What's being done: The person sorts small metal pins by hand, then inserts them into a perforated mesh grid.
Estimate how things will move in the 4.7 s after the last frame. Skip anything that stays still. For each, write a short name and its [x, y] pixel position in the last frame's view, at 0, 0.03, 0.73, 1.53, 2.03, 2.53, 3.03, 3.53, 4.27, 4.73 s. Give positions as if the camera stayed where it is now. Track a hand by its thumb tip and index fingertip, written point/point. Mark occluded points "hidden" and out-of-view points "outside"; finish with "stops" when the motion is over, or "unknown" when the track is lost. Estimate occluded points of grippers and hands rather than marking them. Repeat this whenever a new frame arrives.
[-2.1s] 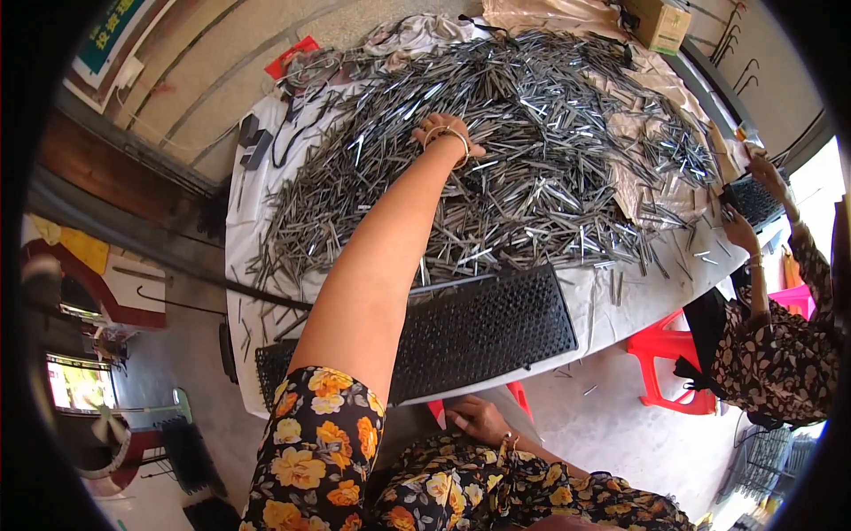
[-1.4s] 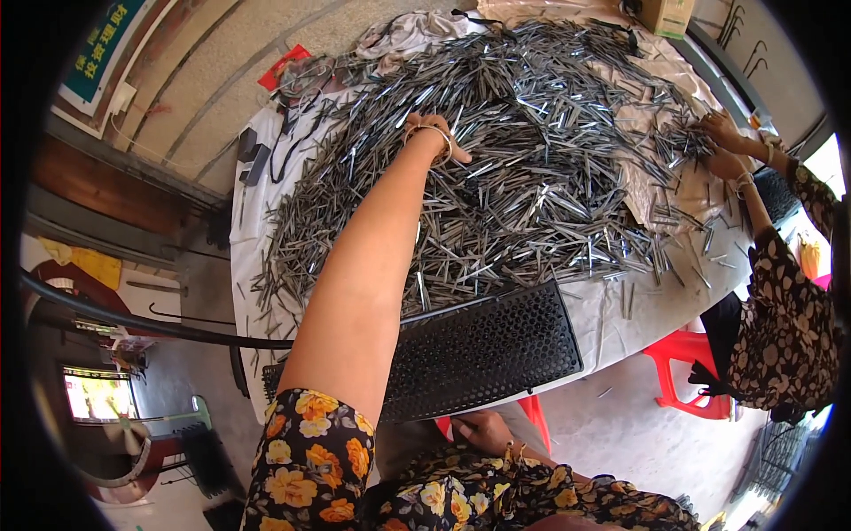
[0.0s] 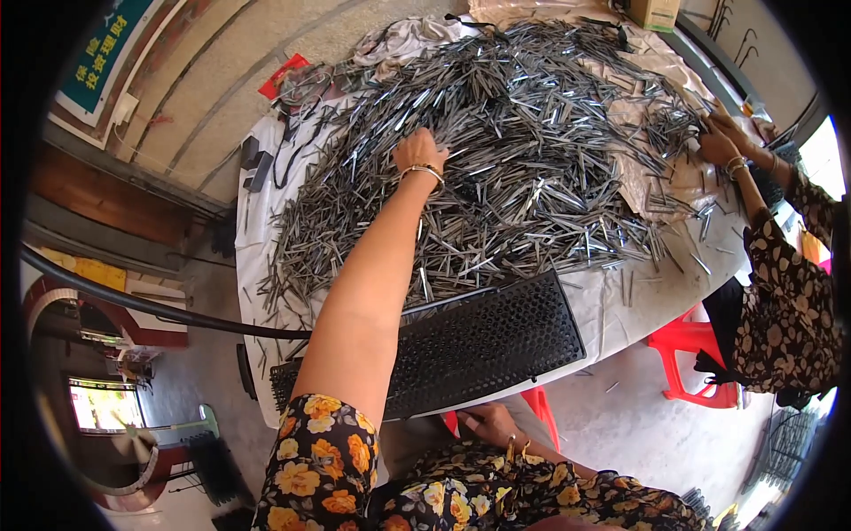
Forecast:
bundle of metal pins: [428, 137] [428, 137] [407, 130] [473, 141] [487, 168] [473, 154] [475, 156] [469, 214] [447, 355] [450, 432]
left hand: [447, 152]/[427, 146] [444, 150]/[424, 145] [380, 109]/[390, 112] [488, 127]/[472, 123] [482, 142]/[483, 150] [512, 152]/[500, 149] [508, 163]/[500, 151] [478, 191]/[487, 196] [466, 350]/[484, 331] [467, 435]/[475, 412]
right hand: [464, 416]/[461, 408] [464, 416]/[461, 408] [480, 456]/[471, 449] [527, 141]/[510, 131] [509, 146]/[492, 151] [530, 148]/[501, 141] [524, 155]/[494, 148] [479, 149]/[452, 167] [504, 234]/[498, 235] [464, 356]/[466, 346]

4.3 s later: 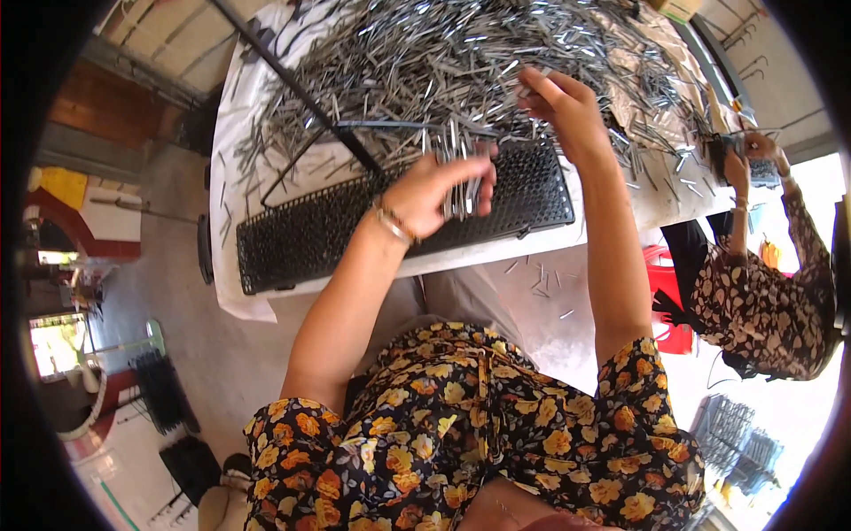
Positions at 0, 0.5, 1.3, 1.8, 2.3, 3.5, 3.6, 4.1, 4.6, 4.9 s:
bundle of metal pins: [459, 173] [435, 287] [430, 280] [428, 276] [427, 279] [402, 286] [401, 287] [395, 288] [402, 284] [407, 282]
small metal pin: hidden hidden hidden hidden hidden hidden hidden hidden [415, 242] [398, 213]
left hand: [483, 164]/[496, 157] [457, 285]/[463, 267] [448, 281]/[453, 267] [444, 276]/[453, 264] [441, 278]/[450, 264] [416, 286]/[423, 281] [415, 287]/[422, 282] [408, 287]/[412, 276] [416, 277]/[421, 267] [419, 276]/[426, 266]
right hand: [528, 77]/[518, 84] [463, 196]/[465, 189] [450, 211]/[452, 201] [464, 201]/[465, 178] [462, 203]/[458, 184] [401, 216]/[400, 207] [398, 220]/[396, 213] [394, 237]/[399, 224] [416, 221]/[416, 214] [403, 215]/[400, 202]

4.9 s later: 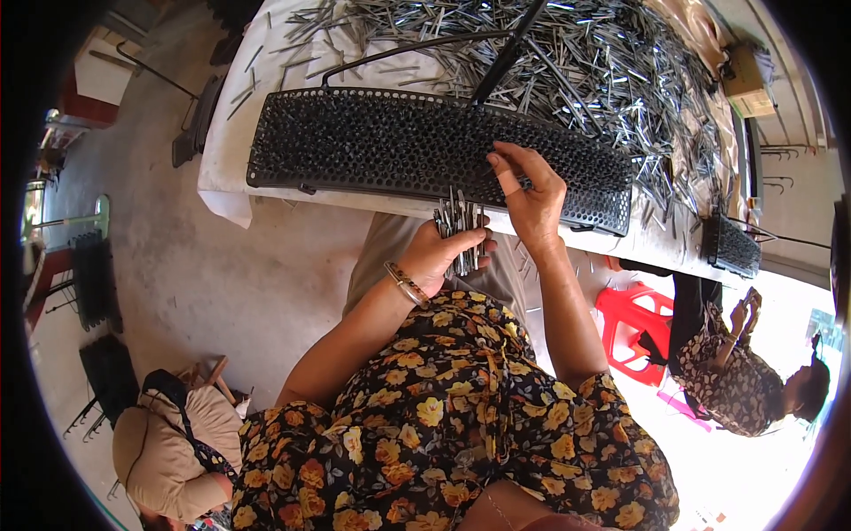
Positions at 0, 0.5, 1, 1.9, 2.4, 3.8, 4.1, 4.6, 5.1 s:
bundle of metal pins: [460, 232] [455, 237] [459, 235] [457, 232] [450, 238] [443, 242] [429, 231] [427, 226] [423, 245]
small metal pin: hidden hidden [497, 216] [493, 214] [503, 171] hidden hidden hidden hidden
left hand: [480, 231]/[486, 222] [478, 235]/[485, 226] [486, 236]/[490, 223] [480, 229]/[483, 225] [471, 234]/[474, 233] [466, 239]/[475, 235] [449, 219]/[456, 212] [448, 207]/[449, 209] [439, 225]/[445, 227]
right hand: [497, 160]/[500, 146] [486, 176]/[492, 162] [505, 192]/[499, 188] [505, 196]/[505, 186] [513, 162]/[517, 149] [477, 162]/[479, 150] [476, 161]/[477, 150] [464, 180]/[460, 164] [470, 242]/[457, 216]

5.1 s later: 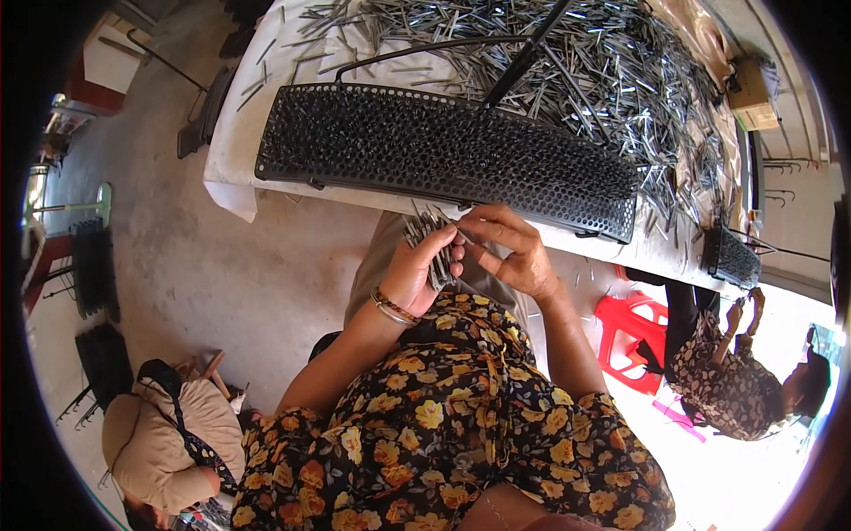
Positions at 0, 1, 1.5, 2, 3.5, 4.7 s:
bundle of metal pins: [431, 244] [448, 242] [449, 247] [451, 244] [449, 236] [429, 238]
small metal pin: hidden hidden hidden hidden [476, 214] [467, 185]
left hand: [448, 225]/[454, 227] [474, 236]/[481, 240] [472, 241]/[480, 245] [475, 246]/[482, 248] [470, 234]/[484, 233] [451, 231]/[460, 230]
right hand: [478, 243]/[467, 217] [505, 185]/[506, 168] [487, 193]/[486, 176] [480, 189]/[486, 179] [476, 190]/[476, 191] [480, 170]/[479, 165]

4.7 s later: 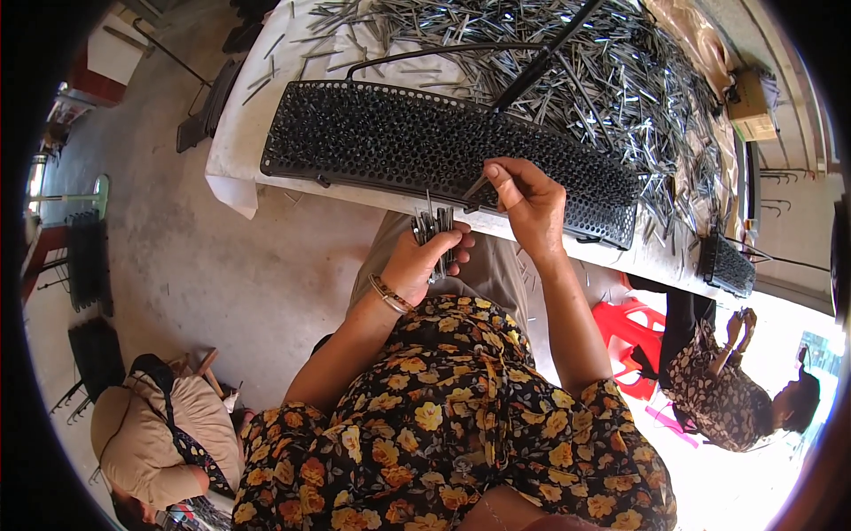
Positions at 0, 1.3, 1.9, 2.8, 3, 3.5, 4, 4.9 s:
bundle of metal pins: [435, 239] [445, 241] [446, 244] [456, 242] [461, 236] [451, 240] stops
small metal pin: hidden hidden hidden [471, 208] [484, 178] hidden hidden hidden
left hand: [457, 233]/[466, 232] [466, 242]/[475, 241] [469, 247]/[476, 245] [481, 253]/[488, 249] [484, 244]/[490, 240] [470, 240]/[480, 239] [474, 233]/[482, 230] [475, 241]/[484, 239]
right hand: [489, 173]/[487, 168] [461, 188]/[468, 168] [463, 187]/[472, 175] [486, 186]/[479, 185] [499, 163]/[499, 153] [476, 188]/[476, 172] [486, 206]/[483, 203] [507, 172]/[506, 162]

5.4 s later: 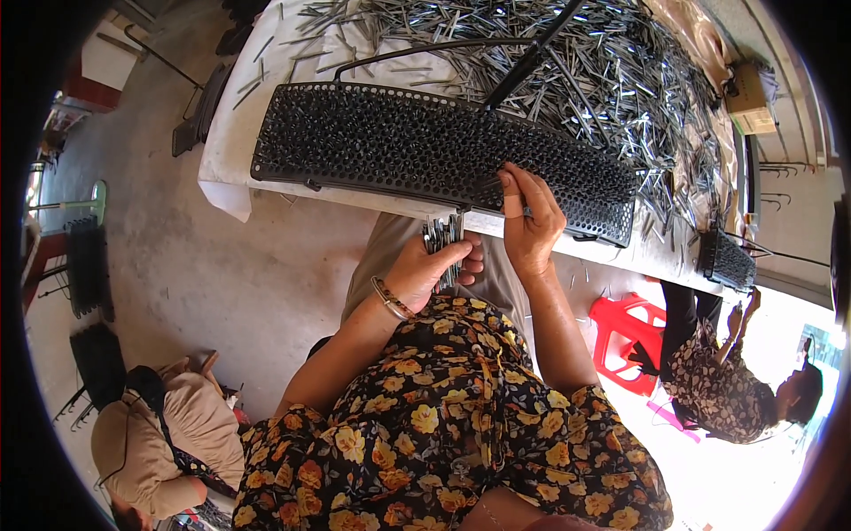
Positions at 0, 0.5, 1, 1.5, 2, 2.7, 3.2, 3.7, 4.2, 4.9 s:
bundle of metal pins: [444, 247] [445, 248] [450, 248] [448, 246] [440, 244] [423, 243] [419, 241] [415, 239] [439, 246] [482, 253]
left hand: [468, 243]/[476, 241] [467, 244]/[474, 242] [470, 246]/[480, 245] [470, 242]/[482, 242] [464, 237]/[475, 239] [441, 229]/[449, 231] [435, 227]/[444, 229] [431, 224]/[441, 226] [459, 234]/[467, 239] [503, 251]/[514, 250]
right hand: [506, 179]/[511, 168] [487, 188]/[490, 176] [486, 184]/[491, 175] [475, 211]/[477, 205] [503, 170]/[503, 167] [503, 167]/[505, 162] [496, 169]/[501, 163] [476, 182]/[480, 171] [491, 219]/[487, 198] [515, 185]/[517, 170]

